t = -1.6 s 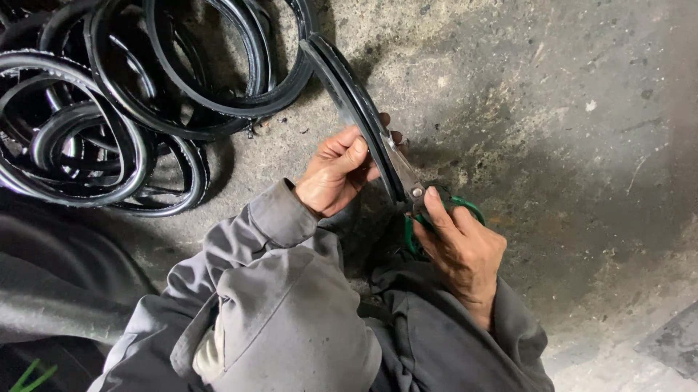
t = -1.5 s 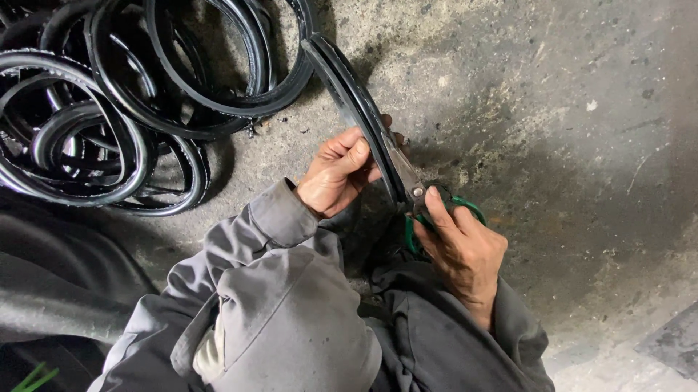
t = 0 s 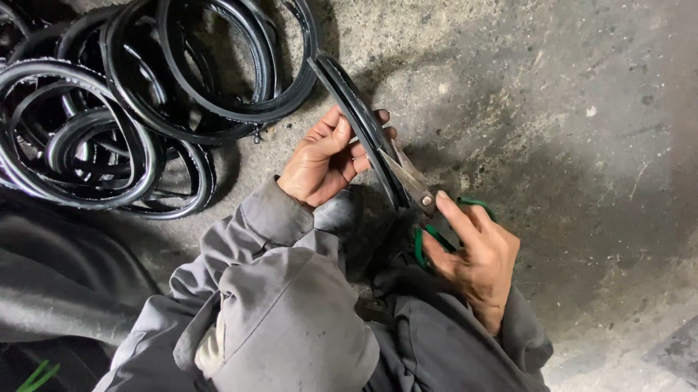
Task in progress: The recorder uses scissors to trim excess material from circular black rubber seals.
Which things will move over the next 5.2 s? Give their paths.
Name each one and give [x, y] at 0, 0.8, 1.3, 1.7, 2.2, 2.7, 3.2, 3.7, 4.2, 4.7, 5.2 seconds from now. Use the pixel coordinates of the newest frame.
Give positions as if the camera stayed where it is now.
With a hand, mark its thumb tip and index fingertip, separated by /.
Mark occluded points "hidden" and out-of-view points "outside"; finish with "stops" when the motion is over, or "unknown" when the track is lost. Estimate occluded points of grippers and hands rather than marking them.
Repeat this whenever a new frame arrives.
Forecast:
black rubber ring seal: [361, 128] [368, 130] [365, 128] [372, 132] [373, 134] [379, 141] [373, 134] [366, 127] [371, 131] stops
green-handled scissors: [426, 201] [423, 196] [434, 203] [429, 204] [429, 200] [429, 196] [463, 206] [431, 207] stops
left hand: [342, 123]/[364, 103] [360, 138]/[378, 115] [345, 129]/[366, 108] [364, 145]/[383, 121] [374, 155]/[393, 139] [389, 179]/[404, 165] [358, 136]/[386, 115] [351, 126]/[378, 102] [356, 133]/[380, 110] [361, 137]/[384, 113] [368, 145]/[391, 121]
right hand: [429, 232]/[442, 191] [423, 229]/[436, 191] [432, 230]/[453, 191] [427, 234]/[444, 196] [428, 233]/[443, 193] [428, 231]/[442, 191] [448, 226]/[470, 190] [432, 239]/[448, 198] stops

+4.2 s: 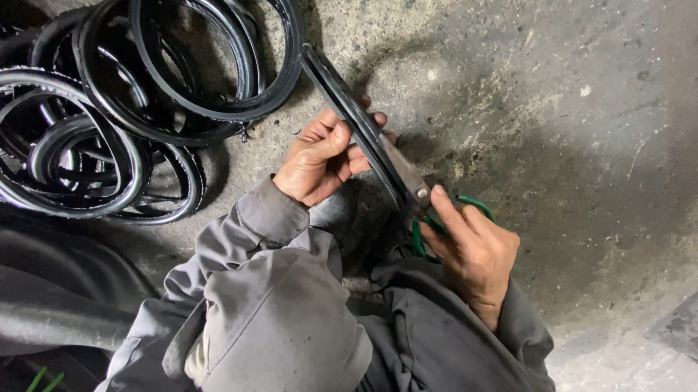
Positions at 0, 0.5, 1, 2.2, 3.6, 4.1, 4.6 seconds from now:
black rubber ring seal: [356, 124] [353, 123] [358, 122] [366, 128] [372, 136] [380, 141] [319, 144]
green-handled scissors: [422, 195] [426, 198] [423, 195] [428, 200] [432, 203] [432, 189] [471, 179]
left hand: [339, 128]/[363, 101] [345, 130]/[368, 103] [353, 139]/[376, 112] [370, 156]/[391, 132] [383, 173]/[395, 150] [391, 196]/[408, 171] [294, 158]/[317, 144]
right hand: [425, 226]/[438, 186] [430, 228]/[441, 185] [427, 228]/[436, 186] [430, 238]/[441, 193] [434, 240]/[446, 194] [433, 227]/[451, 184] [451, 207]/[478, 184]

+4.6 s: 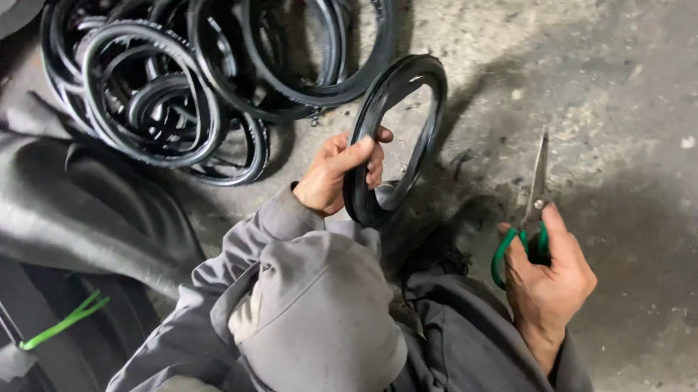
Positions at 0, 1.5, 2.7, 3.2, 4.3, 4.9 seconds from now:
black rubber ring seal: [395, 139] [412, 123] [413, 122] [415, 120] [429, 128] [424, 127]
green-handled scissors: [538, 207] [469, 206] [484, 218] [474, 215] [489, 211] [472, 209]
left hand: [369, 148]/[391, 140] [397, 134]/[432, 124] [400, 130]/[433, 105] [408, 134]/[436, 107] [430, 162]/[456, 137] [424, 157]/[448, 131]
right hand: [509, 230]/[546, 213] [470, 239]/[486, 197] [477, 248]/[501, 204] [470, 246]/[492, 204] [477, 237]/[509, 198] [468, 243]/[489, 201]

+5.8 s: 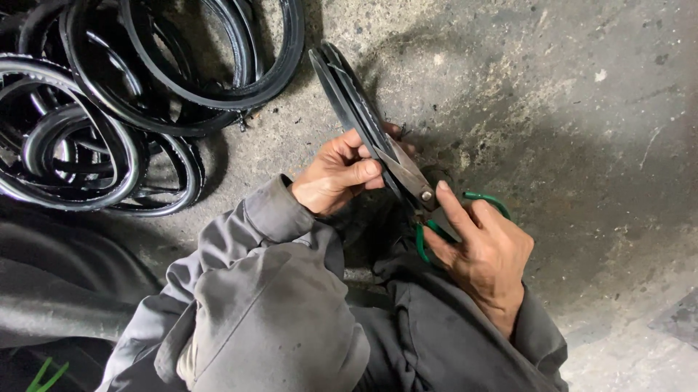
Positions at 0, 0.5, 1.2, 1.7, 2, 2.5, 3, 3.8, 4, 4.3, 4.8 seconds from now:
black rubber ring seal: [361, 124] [362, 127] [349, 123] [352, 118] [353, 119] [360, 125] [365, 129] [363, 125] [362, 125] [366, 130] [371, 134]
green-handled scissors: [426, 196] [427, 192] [433, 203] [425, 196] [427, 197] [430, 195] [451, 194] [432, 199] stops
left hand: [374, 164]/[393, 132] [385, 175]/[400, 151] [348, 130]/[365, 110] [352, 135]/[369, 114] [355, 138]/[371, 117] [372, 156]/[385, 132] [372, 156]/[386, 133] [374, 158]/[390, 131] [377, 160]/[391, 132] [385, 165]/[396, 143] [394, 182]/[407, 157]
right hand: [429, 229]/[440, 184] [430, 223]/[438, 182] [437, 231]/[451, 185] [430, 228]/[440, 186] [430, 229]/[439, 186] [434, 228]/[443, 185] [445, 221]/[472, 179] [434, 234]/[447, 189] stops

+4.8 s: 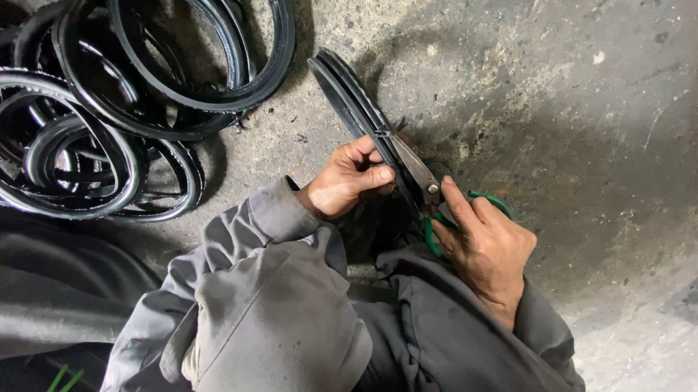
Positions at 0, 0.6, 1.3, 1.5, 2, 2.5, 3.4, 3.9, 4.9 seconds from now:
black rubber ring seal: [364, 128] [375, 134] [351, 112] [355, 112] [357, 117] [361, 122] [370, 126] [376, 135] [326, 118]
green-handled scissors: [433, 189] [431, 205] [445, 200] [443, 201] [439, 196] [441, 196] [440, 193] [439, 189] [406, 186]
left hand: [390, 175]/[402, 150] [379, 179]/[396, 118] [356, 132]/[378, 112] [363, 136]/[383, 115] [374, 152]/[394, 123] [383, 160]/[400, 136] [400, 182]/[413, 171] [403, 198]/[417, 185] [344, 161]/[366, 121]
right hand: [435, 224]/[444, 179] [423, 228]/[432, 191] [433, 228]/[456, 185] [439, 229]/[458, 185] [441, 233]/[452, 183] [441, 230]/[452, 185] [443, 224]/[451, 181] [440, 226]/[450, 179] [426, 229]/[398, 184]

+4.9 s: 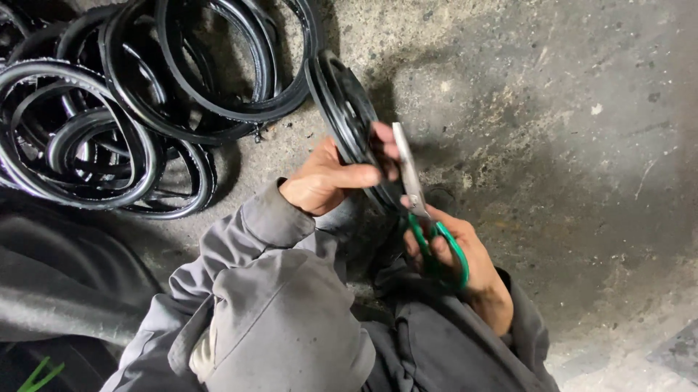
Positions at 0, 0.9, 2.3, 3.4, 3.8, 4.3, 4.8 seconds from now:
black rubber ring seal: [352, 131] [310, 123] [333, 121] [345, 121] [346, 123] [350, 124] [354, 127]
green-handled scissors: [417, 203] [443, 184] hidden hidden hidden hidden hidden
left hand: [365, 171]/[388, 137] [231, 106]/[293, 109] [329, 133]/[352, 106] [344, 142]/[368, 116] [351, 145]/[372, 119] [362, 153]/[382, 130] [370, 163]/[389, 141]
right hand: [435, 244]/[409, 200] [486, 215]/[478, 209] [425, 245]/[435, 210] [423, 238]/[430, 202] stops

